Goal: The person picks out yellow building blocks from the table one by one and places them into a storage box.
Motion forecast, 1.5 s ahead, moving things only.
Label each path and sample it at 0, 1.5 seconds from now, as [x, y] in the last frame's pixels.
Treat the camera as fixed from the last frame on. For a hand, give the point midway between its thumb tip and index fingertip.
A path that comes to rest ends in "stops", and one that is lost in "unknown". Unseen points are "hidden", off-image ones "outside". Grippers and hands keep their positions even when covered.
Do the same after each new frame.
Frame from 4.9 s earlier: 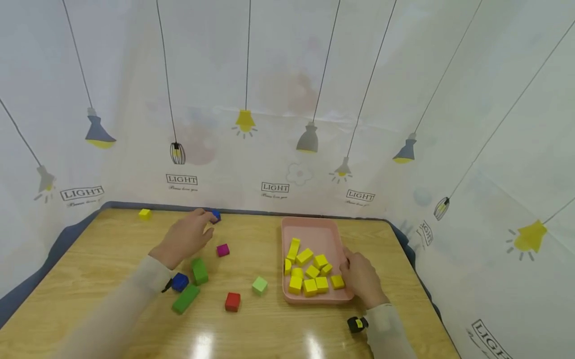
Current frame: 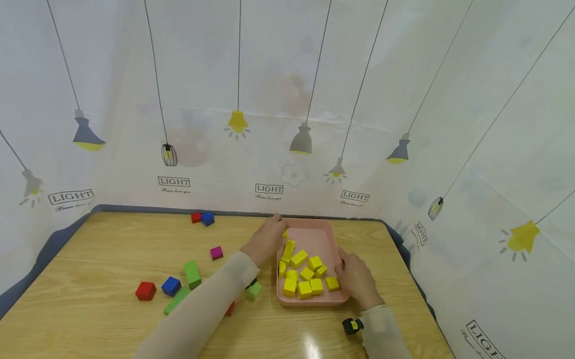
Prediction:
left hand: [287, 231] [243, 255]

